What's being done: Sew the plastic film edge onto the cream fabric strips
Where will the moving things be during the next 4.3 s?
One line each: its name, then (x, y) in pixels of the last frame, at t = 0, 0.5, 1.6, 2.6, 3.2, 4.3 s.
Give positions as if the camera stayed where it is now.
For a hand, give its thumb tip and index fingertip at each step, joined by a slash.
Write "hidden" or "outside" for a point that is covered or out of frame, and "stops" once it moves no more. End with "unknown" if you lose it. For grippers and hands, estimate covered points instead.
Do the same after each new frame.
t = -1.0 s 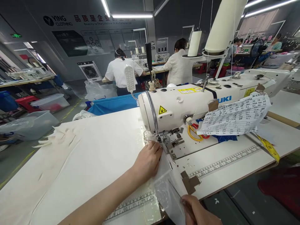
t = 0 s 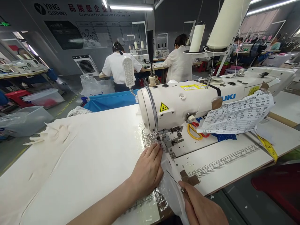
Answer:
cream fabric piece: (171, 184) (171, 182) (161, 172) (148, 143) (147, 139) (141, 128)
wooden-handled awl: (183, 190) (180, 186) (173, 175) (189, 178) (189, 178) hidden
left hand: (161, 164)/(165, 149) (163, 170)/(168, 154) (158, 160)/(163, 149) (164, 167)/(166, 152) (164, 167)/(166, 152) (157, 157)/(162, 146)
right hand: (189, 199)/(178, 183) (186, 193)/(174, 178) (173, 179)/(167, 167) (184, 178)/(179, 169) (185, 179)/(179, 169) (165, 166)/(159, 156)

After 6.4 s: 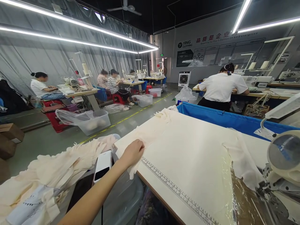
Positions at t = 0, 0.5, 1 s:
cream fabric piece: (143, 139) (155, 138) (198, 173)
left hand: (141, 148)/(143, 150) (154, 149)/(153, 152) outside

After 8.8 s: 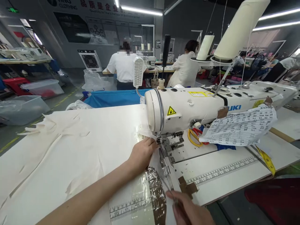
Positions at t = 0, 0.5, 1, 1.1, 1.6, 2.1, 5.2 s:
cream fabric piece: (162, 175) (163, 181) (162, 180) (163, 180) (163, 180) (163, 180) (171, 202)
left hand: (155, 146)/(157, 148) (157, 147)/(159, 149) (156, 147)/(158, 149) (157, 147)/(158, 149) (157, 146)/(157, 147) (157, 145)/(156, 148) (153, 154)/(162, 152)

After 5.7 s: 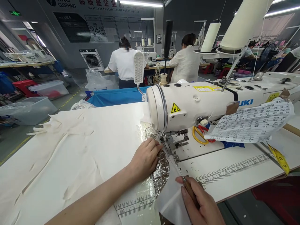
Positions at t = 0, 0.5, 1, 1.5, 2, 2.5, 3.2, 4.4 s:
cream fabric piece: (172, 197) (169, 188) (161, 189) (165, 175) (162, 171) stops
wooden-handled awl: hidden (182, 174) (171, 184) (179, 166) (174, 161) stops
left hand: (157, 152)/(164, 147) (158, 153)/(163, 147) (160, 152)/(164, 149) (161, 144)/(160, 149) (160, 145)/(160, 148) (160, 145)/(160, 148) (159, 144)/(159, 148) (158, 144)/(159, 146)

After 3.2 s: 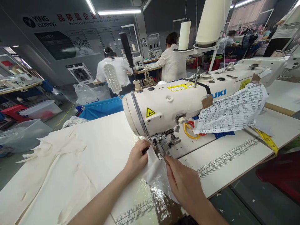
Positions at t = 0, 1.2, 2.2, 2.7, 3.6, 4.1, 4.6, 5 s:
cream fabric piece: (157, 173) (157, 172) (165, 193) (166, 195) (168, 192) (169, 188) (162, 176) (157, 177)
wooden-handled awl: (165, 161) (166, 161) hidden hidden (180, 191) (174, 186) (166, 175) (167, 174)
left hand: (151, 148)/(152, 151) (150, 148)/(152, 149) (152, 157)/(159, 153) (154, 164)/(160, 152) (158, 167)/(159, 150) (159, 173)/(162, 155) (157, 167)/(160, 151) (149, 157)/(155, 147)

